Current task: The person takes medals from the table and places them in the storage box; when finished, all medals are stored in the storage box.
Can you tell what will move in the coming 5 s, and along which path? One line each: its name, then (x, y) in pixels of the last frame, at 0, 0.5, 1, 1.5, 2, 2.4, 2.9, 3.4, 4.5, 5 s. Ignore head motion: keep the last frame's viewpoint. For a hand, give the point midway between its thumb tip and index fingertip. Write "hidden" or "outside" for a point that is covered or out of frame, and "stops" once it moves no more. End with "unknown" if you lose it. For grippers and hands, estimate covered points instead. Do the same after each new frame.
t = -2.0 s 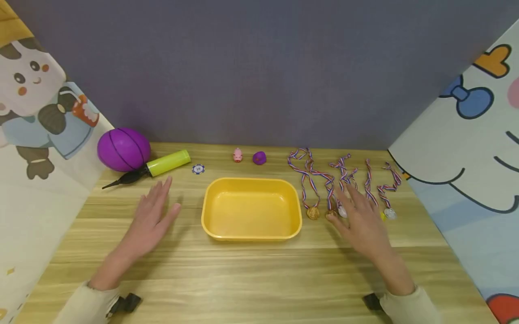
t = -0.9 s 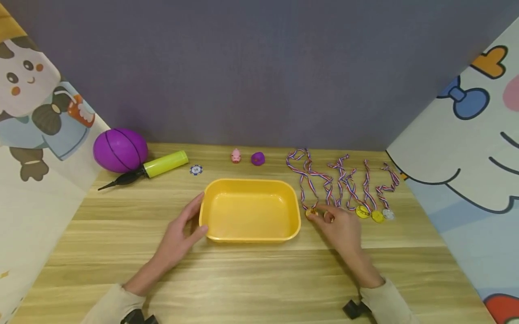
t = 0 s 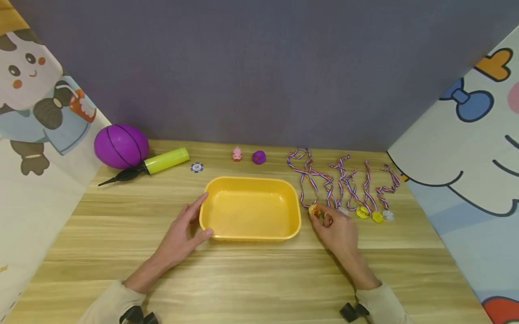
gold medal with striped ribbon: (315, 211) (323, 202) (331, 185) (328, 173) (341, 168) (342, 156) (329, 146) (311, 133) (240, 172) (231, 198)
right hand: (318, 214) (326, 204) (334, 186) (329, 173) (343, 166) (345, 155) (333, 146) (315, 131) (242, 174) (231, 201)

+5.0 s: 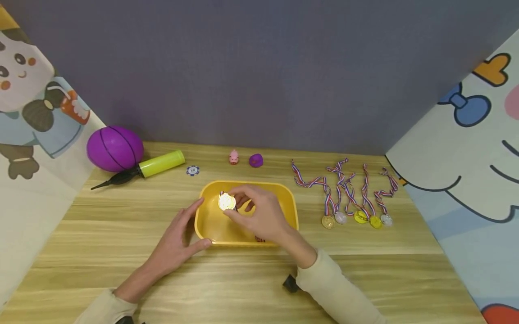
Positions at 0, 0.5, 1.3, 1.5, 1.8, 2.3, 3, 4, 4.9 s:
gold medal with striped ribbon: (227, 202) (219, 220) (215, 234) stops
right hand: (227, 205) (219, 224) (219, 233) (220, 230) (222, 227) (243, 209) (292, 208) (340, 221) (331, 226)

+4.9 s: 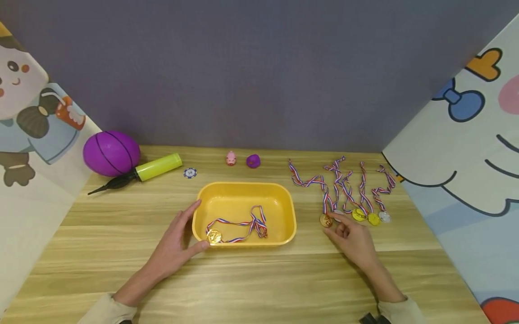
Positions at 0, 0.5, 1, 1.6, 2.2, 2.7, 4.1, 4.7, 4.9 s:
bronze-gold medal with striped ribbon: (326, 221) (324, 224) (326, 223) (328, 222) (340, 207) (340, 197) (324, 160) (332, 139) (328, 133)
right hand: (329, 224) (327, 227) (330, 225) (330, 225) (345, 210) (344, 197) (327, 158) (334, 136) (332, 131)

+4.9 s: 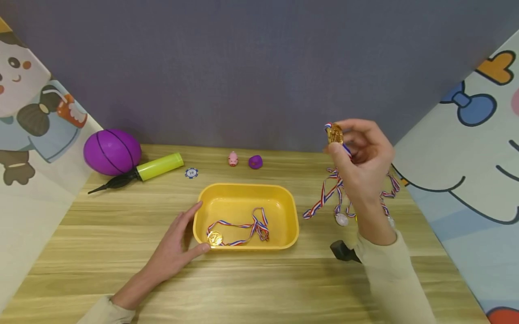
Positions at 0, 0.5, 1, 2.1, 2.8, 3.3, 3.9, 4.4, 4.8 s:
bronze-gold medal with striped ribbon: (335, 135) (310, 126) (269, 166) (234, 221) (233, 230) (235, 236) stops
right hand: (338, 132) (312, 123) (271, 165) (233, 226) (233, 235) (233, 235) (244, 223) (271, 210) (298, 206)

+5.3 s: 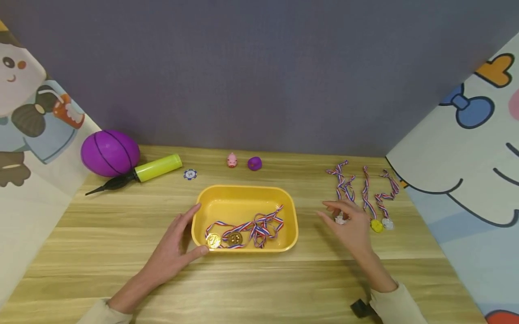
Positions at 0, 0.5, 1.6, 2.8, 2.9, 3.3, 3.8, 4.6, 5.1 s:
silver medal with striped ribbon: (341, 220) (341, 220) (340, 222) (349, 210) (347, 208) (336, 212) (327, 214) (320, 206) (325, 191)
right hand: (324, 211) (341, 221) (343, 225) (353, 211) (352, 211) (339, 213) (331, 216) (324, 209) (330, 195)

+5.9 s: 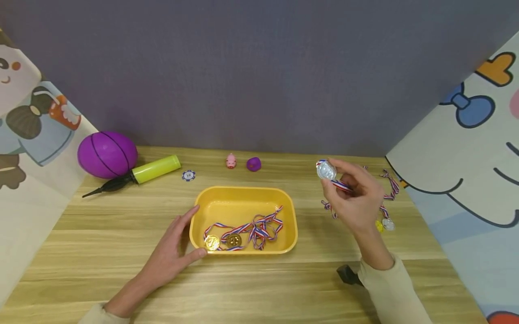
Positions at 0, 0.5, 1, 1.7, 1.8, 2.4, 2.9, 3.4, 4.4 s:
silver medal with striped ribbon: (326, 171) (298, 170) (263, 191) (285, 167) (285, 163) (257, 184) (259, 202) (258, 219) (257, 230)
right hand: (332, 171) (302, 170) (265, 192) (287, 165) (287, 163) (260, 185) (260, 204) (258, 223) (259, 233)

